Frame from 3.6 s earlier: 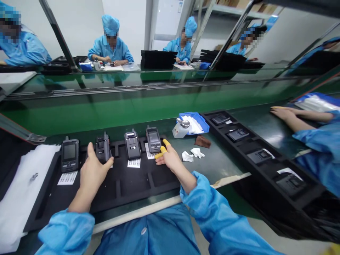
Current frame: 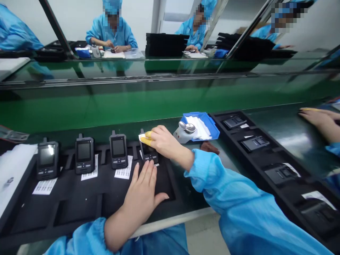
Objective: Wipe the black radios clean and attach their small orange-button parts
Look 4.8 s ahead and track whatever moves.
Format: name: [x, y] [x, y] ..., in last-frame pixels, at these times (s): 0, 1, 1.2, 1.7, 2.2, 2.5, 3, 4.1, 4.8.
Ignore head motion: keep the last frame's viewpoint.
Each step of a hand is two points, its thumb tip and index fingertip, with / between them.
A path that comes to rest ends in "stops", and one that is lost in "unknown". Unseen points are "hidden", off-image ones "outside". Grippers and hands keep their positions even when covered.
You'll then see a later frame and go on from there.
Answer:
small white wipe: [142, 137] [150, 142] [151, 153] [146, 139] [142, 139] [150, 137] [144, 149] [126, 161] [124, 160]
left hand: [167, 193]/[156, 167] [165, 188]/[157, 168] [163, 185]/[156, 168] [156, 185]/[151, 172] [156, 186]/[151, 173] [157, 186]/[151, 173] [139, 190]/[136, 175] [125, 190]/[122, 172] [124, 189]/[121, 172]
right hand: [145, 144]/[142, 141] [155, 144]/[148, 143] [159, 155]/[150, 155] [152, 145]/[146, 144] [148, 149]/[144, 147] [153, 143]/[147, 141] [152, 155]/[143, 155] [127, 166]/[124, 164] [124, 167]/[123, 167]

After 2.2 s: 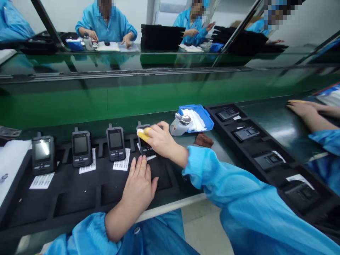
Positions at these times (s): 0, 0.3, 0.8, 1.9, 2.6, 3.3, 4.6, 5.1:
small white wipe: [140, 132] [147, 130] [140, 143] [120, 153] [118, 153] [104, 161] [79, 135] [74, 144]
left hand: [155, 176]/[149, 164] [155, 176]/[149, 164] [138, 180]/[135, 167] [124, 181]/[120, 164] [123, 180]/[120, 164] [89, 190]/[88, 173] [88, 185]/[92, 169] [89, 185]/[92, 169]
right hand: [146, 141]/[141, 139] [150, 136]/[145, 134] [150, 146]/[141, 147] [125, 158]/[122, 157] [123, 159]/[122, 159] [108, 165]/[109, 163] [85, 139]/[87, 139] [80, 150]/[77, 148]

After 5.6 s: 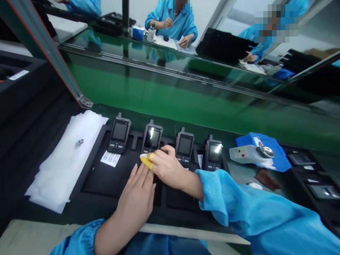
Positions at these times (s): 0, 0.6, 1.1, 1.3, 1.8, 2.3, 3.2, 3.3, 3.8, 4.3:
small white wipe: [143, 157] [119, 136] [109, 140] [117, 121] [120, 119] [112, 155] [117, 113] [119, 114] [122, 115] [115, 115]
left hand: [152, 182]/[154, 169] [116, 170]/[121, 160] [115, 173]/[122, 161] [115, 172]/[122, 162] [114, 173]/[122, 161] [100, 177]/[108, 165] [109, 173]/[122, 163] stops
right hand: [148, 163]/[146, 161] [122, 143]/[122, 143] [113, 144]/[114, 145] [121, 130]/[122, 132] [124, 123]/[124, 125] [118, 158]/[116, 158] [123, 118]/[122, 122] [125, 119]/[123, 123] stops

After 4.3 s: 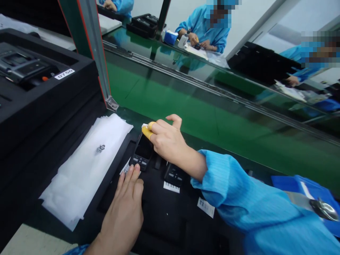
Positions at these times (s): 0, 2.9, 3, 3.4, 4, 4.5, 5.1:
small white wipe: [144, 127] hidden outside [153, 128] [153, 128] [148, 126] [153, 127]
left hand: [129, 196]/[144, 183] [136, 196]/[151, 185] [133, 197]/[149, 186] [132, 193]/[146, 183] [133, 194]/[148, 184] stops

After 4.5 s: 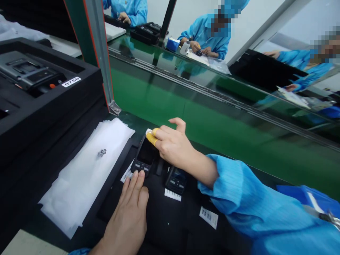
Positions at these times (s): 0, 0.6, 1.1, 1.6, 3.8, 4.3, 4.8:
small white wipe: [149, 132] [154, 133] [146, 131] [168, 128] outside stops
right hand: [157, 137]/[154, 144] [158, 138]/[155, 145] [153, 136]/[152, 145] [176, 135]/[169, 138] outside outside outside

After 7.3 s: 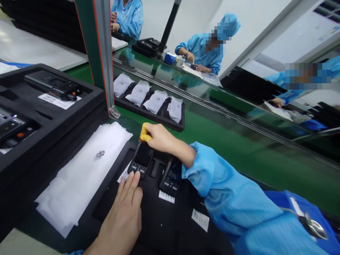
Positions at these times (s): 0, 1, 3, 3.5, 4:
small white wipe: hidden hidden outside [241, 184] [152, 133]
right hand: [145, 138]/[145, 139] [145, 132]/[146, 135] outside [261, 205]/[239, 187] [156, 137]/[154, 140]

